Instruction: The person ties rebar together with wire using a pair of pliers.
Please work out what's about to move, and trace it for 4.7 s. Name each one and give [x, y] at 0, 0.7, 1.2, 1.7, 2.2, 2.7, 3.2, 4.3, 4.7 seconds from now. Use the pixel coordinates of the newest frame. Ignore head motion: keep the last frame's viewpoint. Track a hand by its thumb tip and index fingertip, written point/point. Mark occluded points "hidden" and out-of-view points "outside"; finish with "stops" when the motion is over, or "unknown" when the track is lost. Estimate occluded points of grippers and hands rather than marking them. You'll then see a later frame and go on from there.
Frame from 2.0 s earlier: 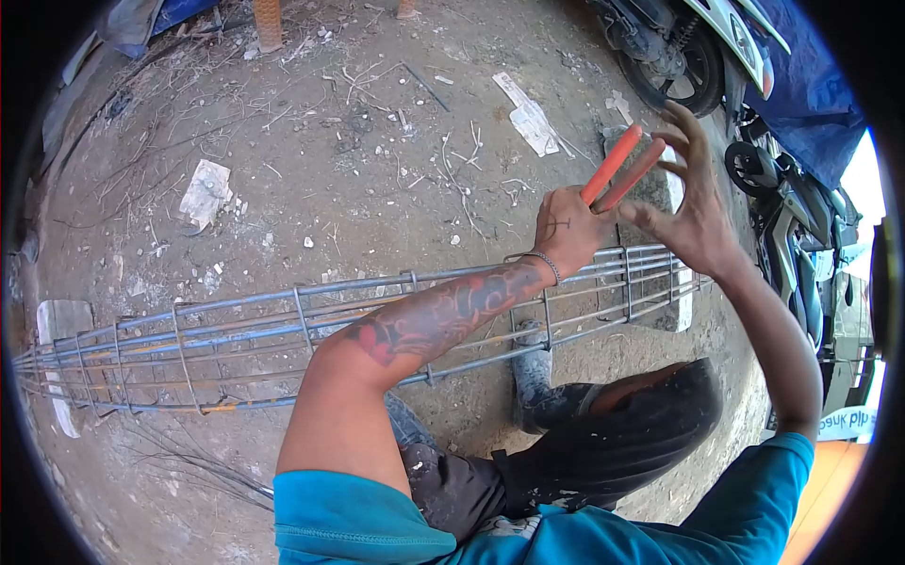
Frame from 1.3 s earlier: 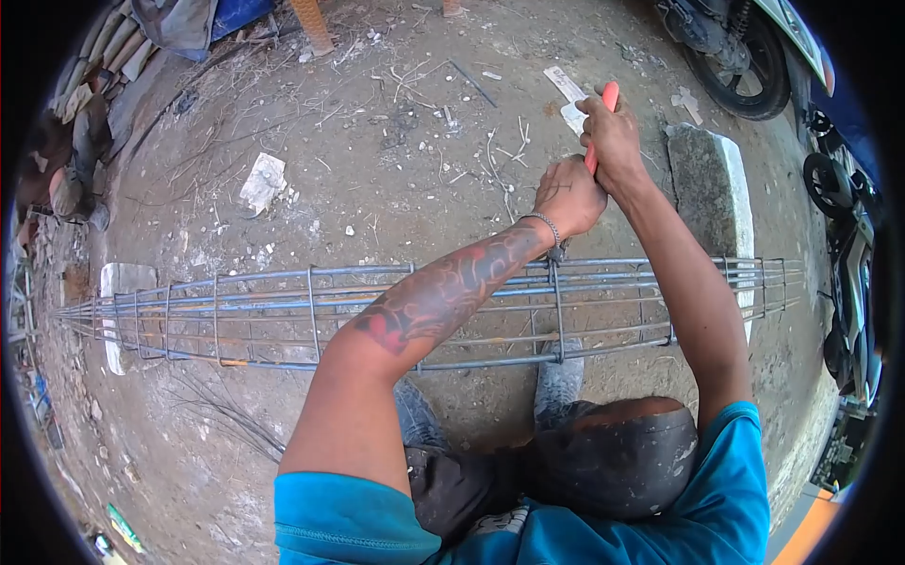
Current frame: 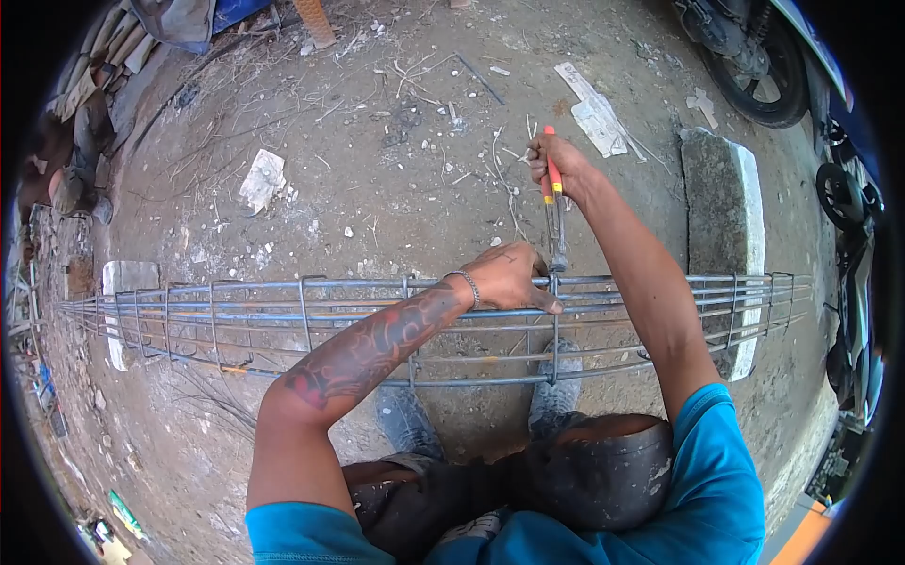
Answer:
red-handled pliers: [553, 195] [625, 210] [608, 208] [624, 240] [619, 229] [622, 214] [627, 195] [620, 252] [612, 214]
left hand: [555, 313]/[530, 286] [651, 240]/[626, 239] [640, 223]/[611, 210] [645, 243]/[630, 224] [650, 274]/[626, 225] [645, 246]/[637, 232] [647, 226]/[632, 222] [659, 256]/[635, 241] [643, 234]/[612, 217]
right hand: [527, 139]/[529, 144] [684, 128]/[655, 125] [607, 113]/[625, 131] [634, 152]/[653, 141] [687, 184]/[681, 108] [687, 124]/[643, 94] [679, 121]/[646, 103] [705, 149]/[624, 177] [653, 98]/[621, 112]

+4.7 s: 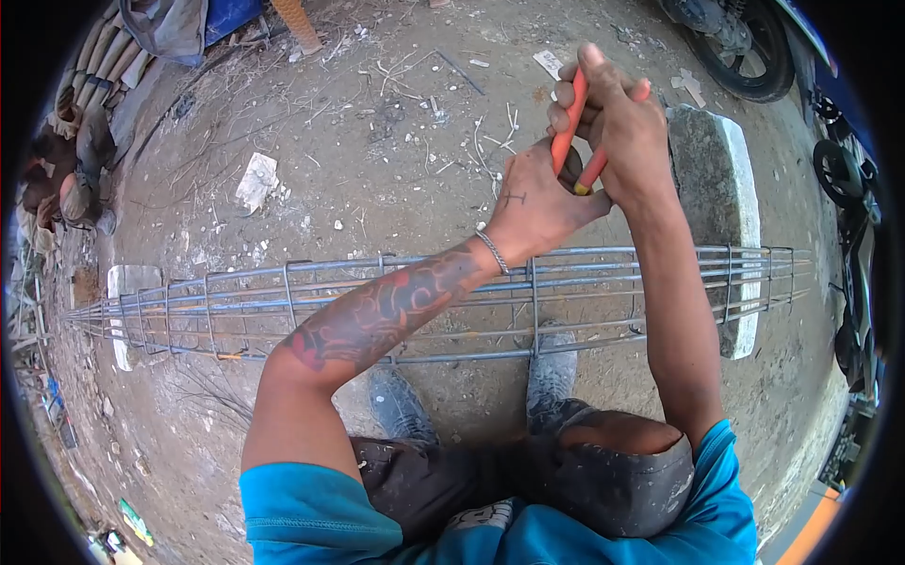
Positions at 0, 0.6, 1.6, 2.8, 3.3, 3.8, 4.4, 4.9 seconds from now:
red-handled pliers: [571, 172] [630, 164] [655, 324] [613, 304] [623, 312] stops
left hand: [609, 192]/[576, 180] [602, 160]/[609, 140] [554, 285]/[500, 260] [236, 323]/[209, 269] [308, 480]/[289, 481] [334, 502]/[315, 502] [287, 479]/[270, 473] [265, 439]/[252, 432]
right hand: [589, 50]/[570, 74] [662, 156]/[685, 113] [636, 364]/[652, 358] [568, 328]/[599, 306] [376, 330]/[386, 307] [380, 335]/[388, 317] [373, 350]/[381, 330] [370, 142]/[371, 133]

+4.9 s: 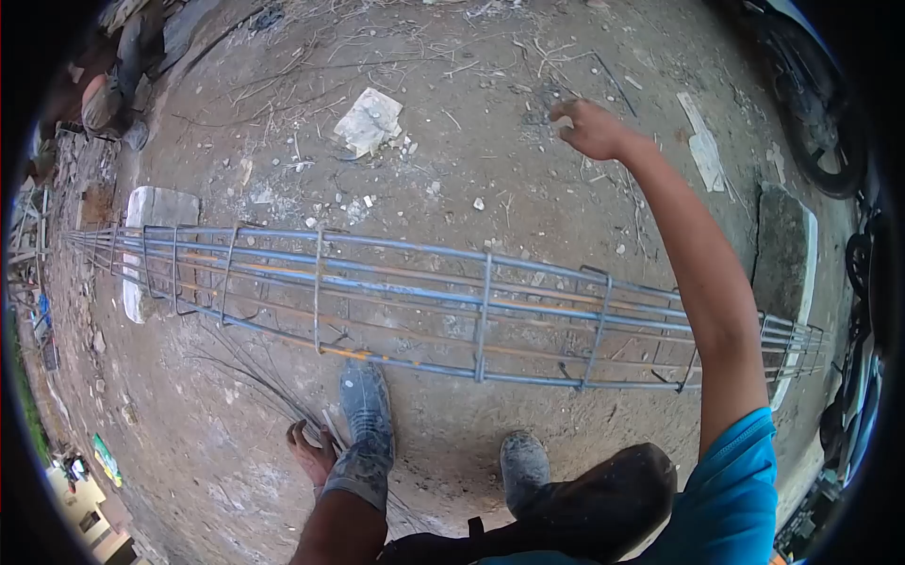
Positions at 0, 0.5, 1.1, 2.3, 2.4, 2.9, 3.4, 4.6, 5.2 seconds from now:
small coil of tie wire: [542, 110] [538, 119] [682, 517] [515, 441] [509, 437] [508, 434] [502, 426] [508, 436] [499, 436]
left hand: [319, 432]/[303, 422] [341, 370]/[338, 356] [435, 437]/[453, 426] [492, 427]/[499, 416] [495, 427]/[502, 416] [490, 423]/[489, 412] [493, 411]/[492, 399] [497, 454]/[505, 430] [502, 416]/[519, 427]
right hand: [563, 131]/[557, 120] [546, 121]/[549, 118] [704, 536]/[707, 522] [548, 442]/[539, 423] [532, 439]/[533, 422] [536, 431]/[537, 420] [525, 433]/[533, 413] [516, 448]/[509, 443] [530, 438]/[535, 423]

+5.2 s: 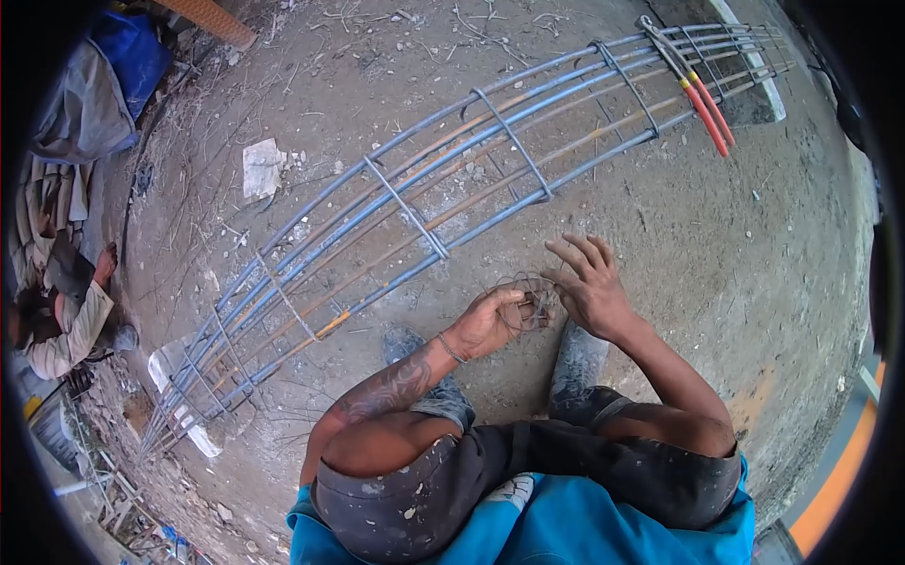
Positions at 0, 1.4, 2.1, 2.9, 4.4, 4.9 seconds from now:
small coil of tie wire: [529, 305] [474, 281] [548, 311] [356, 106] [357, 136] [356, 145]
left hand: [517, 286]/[543, 285] [468, 254]/[462, 273] [511, 341]/[493, 341] [407, 97]/[372, 117] [387, 155]/[354, 165] [378, 165]/[348, 173]
right hand: [563, 287]/[551, 268] [582, 322]/[578, 319] [656, 268]/[652, 266] [556, 191]/[601, 89] [466, 236]/[473, 218] [417, 245]/[410, 238]

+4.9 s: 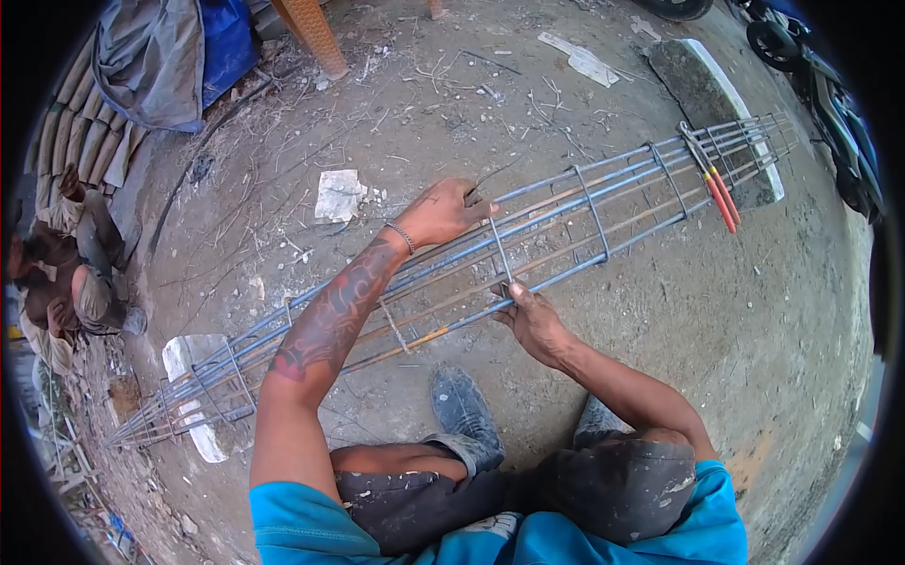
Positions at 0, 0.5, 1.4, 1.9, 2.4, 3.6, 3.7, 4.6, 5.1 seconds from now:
small coil of tie wire: [477, 191] [446, 205] [565, 172] [589, 157] [583, 171] [675, 332] [661, 314] [611, 250] [615, 253]
square steel stirrup: [502, 253] [474, 263] [597, 227] [597, 228] [600, 231] [599, 209] stops
left hand: [495, 211]/[461, 213] [460, 223]/[431, 223] [590, 200]/[555, 179] [610, 172]/[574, 163] [603, 202]/[567, 184] [674, 377]/[672, 340] [665, 361]/[663, 336] [617, 251]/[608, 233] [620, 244]/[611, 239]
right hand: [513, 281]/[496, 280] [485, 294]/[475, 292] [606, 274]/[613, 242] [624, 258]/[654, 195] [616, 260]/[650, 200] [744, 264]/[733, 254] [675, 319]/[668, 315] [611, 259]/[605, 256] [607, 269]/[622, 236]

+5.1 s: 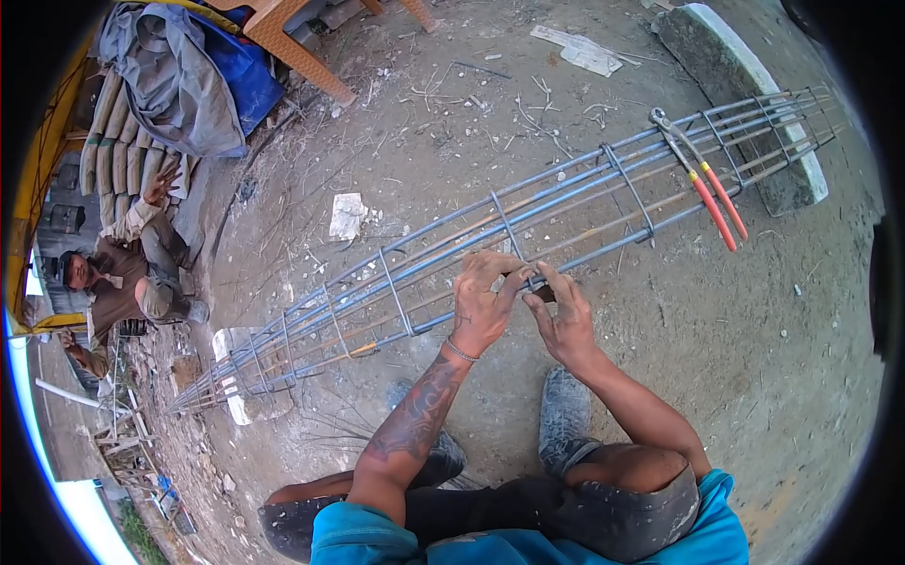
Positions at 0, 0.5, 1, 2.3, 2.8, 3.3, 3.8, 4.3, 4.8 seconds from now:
small coil of tie wire: [532, 282] [534, 300] [534, 306] [526, 293] [518, 290] [531, 287] [534, 287] [599, 385] [508, 329]
left hand: [527, 275]/[521, 268] [520, 324]/[526, 311] [525, 319]/[529, 313] [498, 291]/[501, 280] [504, 292]/[494, 284] [519, 272]/[514, 272] [522, 298]/[527, 285] [533, 317]/[535, 293] [522, 303]/[528, 292]
right hand: [531, 299]/[548, 263] [541, 295]/[532, 269] [531, 294]/[534, 272] [530, 293]/[532, 268] [529, 291]/[533, 267] [527, 295]/[535, 274] [530, 293]/[531, 273] [559, 313]/[563, 287] [570, 284]/[570, 277]

